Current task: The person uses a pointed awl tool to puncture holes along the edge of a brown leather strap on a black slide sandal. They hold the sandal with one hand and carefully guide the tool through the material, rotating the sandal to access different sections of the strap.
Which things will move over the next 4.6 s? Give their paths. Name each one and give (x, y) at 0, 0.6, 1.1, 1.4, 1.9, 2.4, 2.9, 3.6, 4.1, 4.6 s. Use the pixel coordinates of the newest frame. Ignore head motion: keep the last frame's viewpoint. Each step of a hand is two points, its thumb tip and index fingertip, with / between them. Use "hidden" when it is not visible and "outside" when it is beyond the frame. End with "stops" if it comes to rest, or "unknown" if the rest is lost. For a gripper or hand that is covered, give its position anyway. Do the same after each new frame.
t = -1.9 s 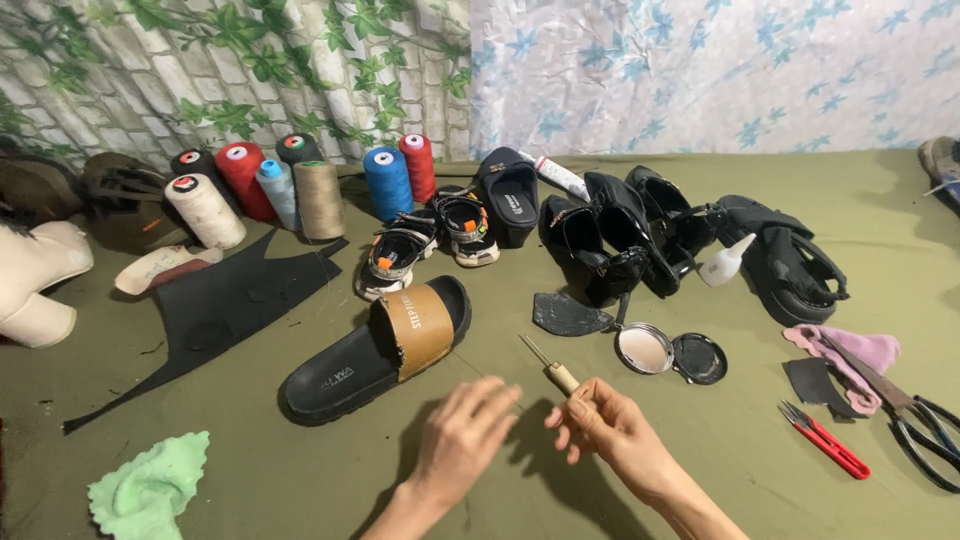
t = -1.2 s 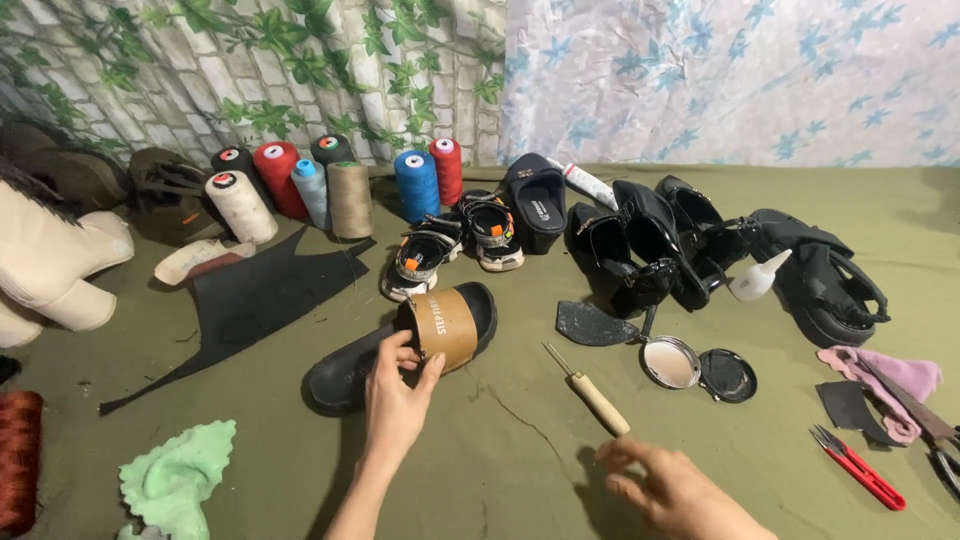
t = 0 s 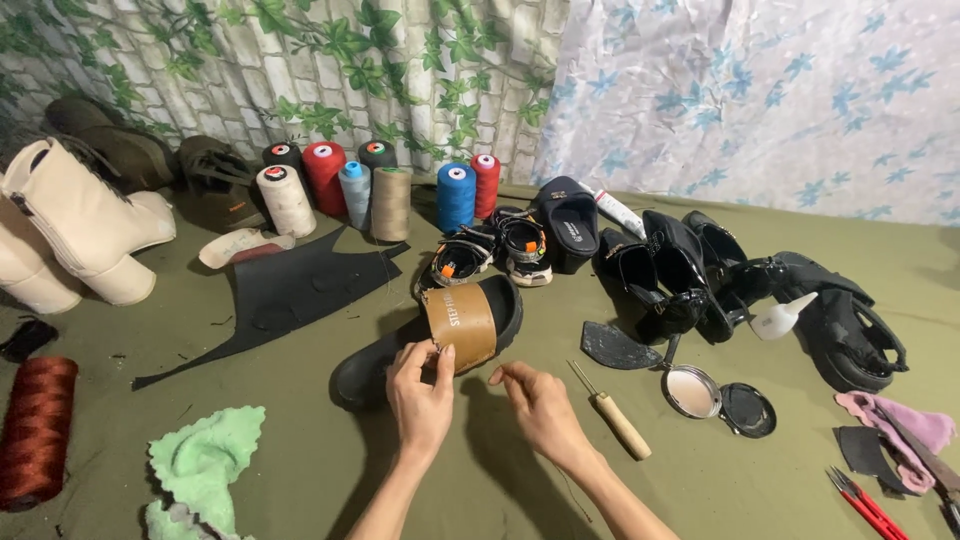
black slide sandal with brown strap: (432, 339) (433, 327) (453, 324) (461, 320) (477, 290) (456, 279) (440, 282) (453, 289) (457, 294) (466, 297)
left hand: (448, 349)/(443, 363) (432, 344)/(426, 360) (431, 335)/(425, 352) (448, 333)/(445, 337) (473, 291)/(471, 295) (444, 266)/(441, 276) (435, 272)/(419, 248) (445, 278)/(445, 253) (447, 283)/(450, 258) (464, 284)/(467, 259)
right hand: (510, 376)/(495, 391) (526, 391)/(502, 388) (542, 444)/(513, 436) (549, 435)/(518, 426) (556, 384)/(536, 379) (566, 380)/(547, 378) (567, 383)/(548, 379) (574, 379)/(555, 418) (586, 380)/(567, 375) (569, 381)/(557, 380)

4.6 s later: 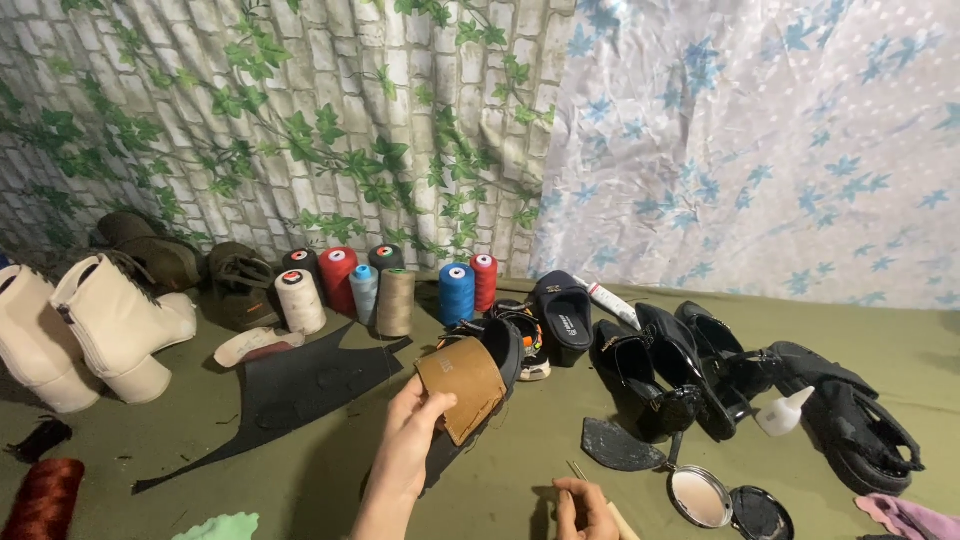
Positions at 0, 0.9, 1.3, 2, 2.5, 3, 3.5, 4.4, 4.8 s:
black slide sandal with brown strap: (454, 405) (454, 405) (448, 405) (440, 390) (442, 398) (451, 414) (424, 422) (449, 417) (468, 416)
left hand: (452, 393)/(456, 366) (457, 394)/(455, 361) (450, 385)/(447, 360) (443, 381)/(434, 350) (435, 381)/(433, 359) (450, 387)/(450, 376) (423, 406)/(412, 391) (444, 396)/(441, 380) (476, 398)/(472, 386)
right hand: (565, 490)/(554, 488) (540, 459)/(544, 472) (612, 488)/(593, 500) (608, 520)/outside (544, 481)/(554, 506) (545, 509)/(565, 521) (731, 484)/(711, 485) outside outside

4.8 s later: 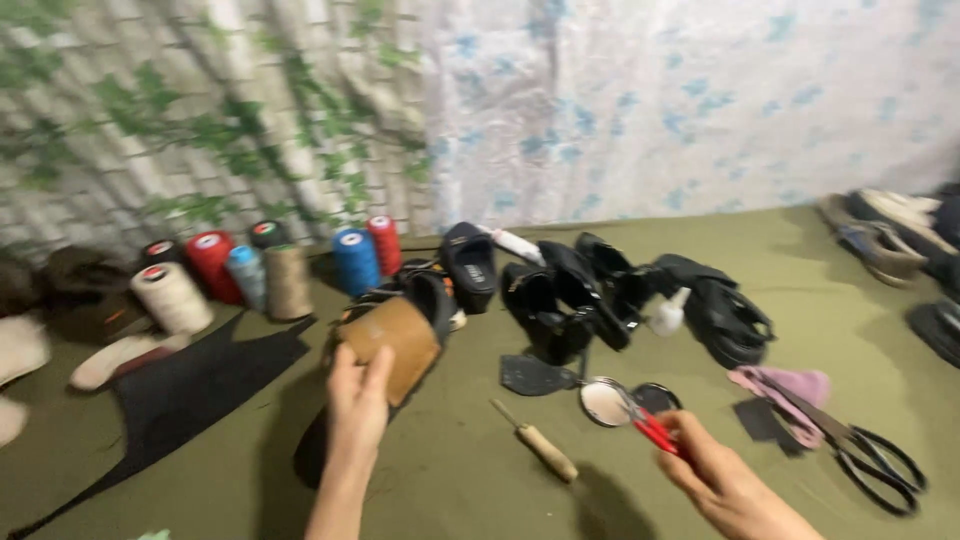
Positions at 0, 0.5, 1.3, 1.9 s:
black slide sandal with brown strap: (381, 368) (359, 358) (368, 362) (368, 360)
red thread snips: (654, 429) (485, 359) (447, 402) (421, 395)
left hand: (386, 349)/(382, 338) (383, 350)/(361, 372) (365, 344)/(366, 320) (355, 343)/(353, 319)
right hand: (656, 451)/(653, 446) (483, 371)/(478, 391) (435, 418)/(411, 408) (396, 390)/(388, 401)

